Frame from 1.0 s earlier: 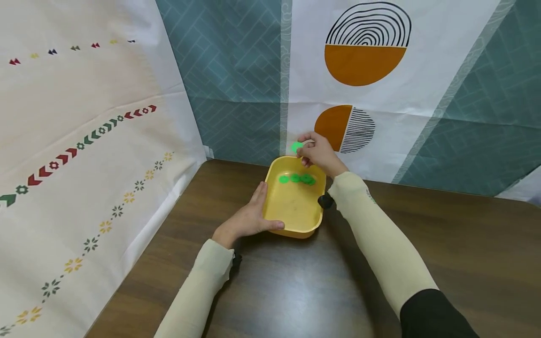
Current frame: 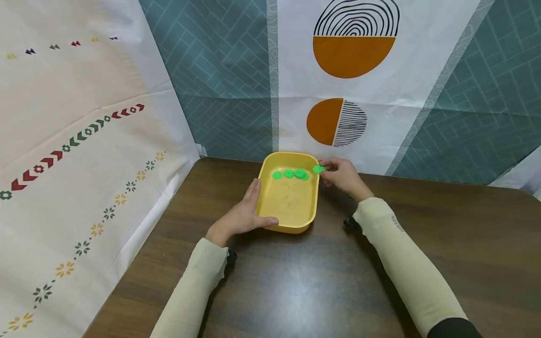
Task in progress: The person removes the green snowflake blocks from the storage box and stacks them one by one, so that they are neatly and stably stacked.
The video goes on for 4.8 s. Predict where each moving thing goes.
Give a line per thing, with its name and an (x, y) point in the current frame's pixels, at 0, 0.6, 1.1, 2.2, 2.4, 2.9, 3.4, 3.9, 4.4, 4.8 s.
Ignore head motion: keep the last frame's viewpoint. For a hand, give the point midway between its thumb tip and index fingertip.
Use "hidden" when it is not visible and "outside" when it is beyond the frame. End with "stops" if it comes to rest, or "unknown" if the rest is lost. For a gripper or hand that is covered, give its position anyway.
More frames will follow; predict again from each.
green snowflake block: (319, 169) (317, 168) (321, 170) (355, 191) stops
right hand: (316, 170) (317, 171) (320, 172) (356, 188) (356, 188) (360, 194) (361, 195) (358, 193) stops

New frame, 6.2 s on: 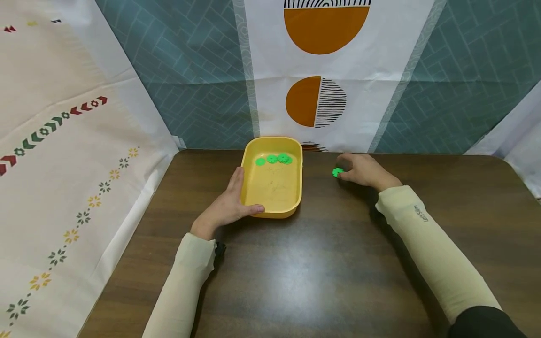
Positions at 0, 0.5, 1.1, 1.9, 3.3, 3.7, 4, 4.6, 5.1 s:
green snowflake block: (272, 159) (272, 159) (272, 159) (272, 159) (263, 158) (258, 150) (258, 143) (286, 143) (288, 164)
right hand: (335, 167) (311, 149) (284, 146) (261, 147) (260, 159) (255, 150) (255, 143) (284, 143) (301, 149)

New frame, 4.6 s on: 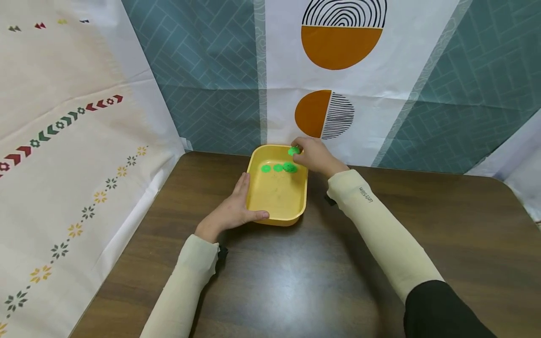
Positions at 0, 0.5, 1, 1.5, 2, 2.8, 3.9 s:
green snowflake block: (293, 151) (295, 172) stops
green snowflake block: (278, 168) (278, 168) (278, 168) (278, 168) (273, 167) (267, 153) (310, 144)
right hand: (291, 151) (308, 158) (281, 147) (275, 160) (277, 162) (265, 157) (311, 146)

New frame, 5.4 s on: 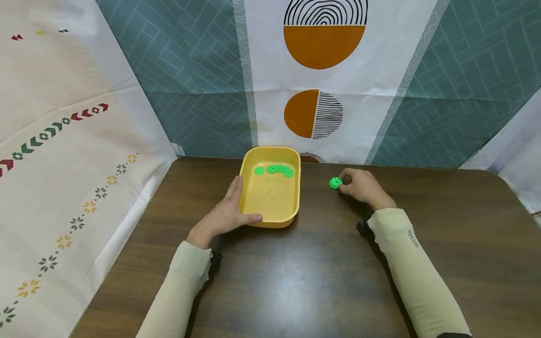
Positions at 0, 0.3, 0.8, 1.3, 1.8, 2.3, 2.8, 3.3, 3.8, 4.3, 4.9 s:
green snowflake block: (272, 169) (272, 169) (272, 169) (272, 169) (272, 169) (272, 169) (272, 169) (272, 169) (272, 169) (269, 167) (263, 150)
right hand: (338, 184) (338, 184) (336, 184) (336, 180) (320, 160) (291, 148) (268, 144) (266, 155) (271, 172) (269, 171) (259, 152)

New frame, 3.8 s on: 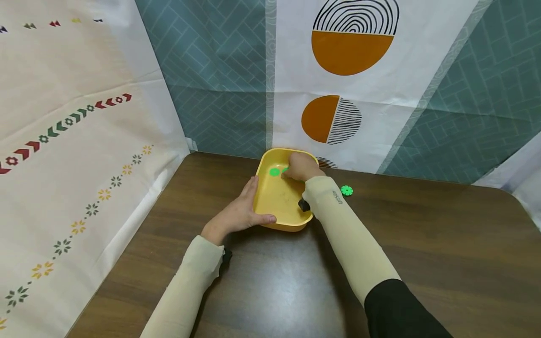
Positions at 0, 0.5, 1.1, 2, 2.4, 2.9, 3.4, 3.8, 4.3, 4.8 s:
green snowflake block: (286, 171) (283, 169) (279, 151) (306, 151) (317, 158) (318, 168) (320, 169) (334, 171) (351, 179) (348, 187)
right hand: (284, 174) (282, 172) (275, 153) (302, 153) (314, 160) (316, 171) (319, 172) (335, 174) (351, 182) (350, 189)

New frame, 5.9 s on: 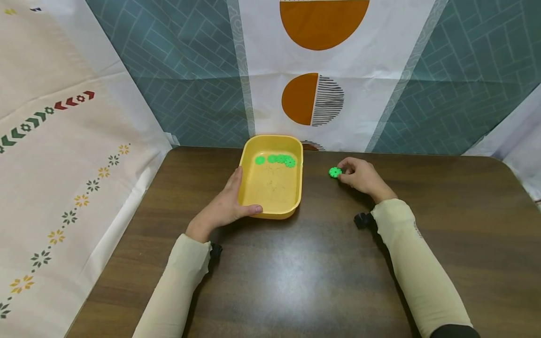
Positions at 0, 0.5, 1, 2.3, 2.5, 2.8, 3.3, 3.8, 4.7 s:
right hand: (336, 173) (336, 172) (339, 166) (294, 138) (282, 133) (265, 134) (259, 144) (255, 157) (257, 163)

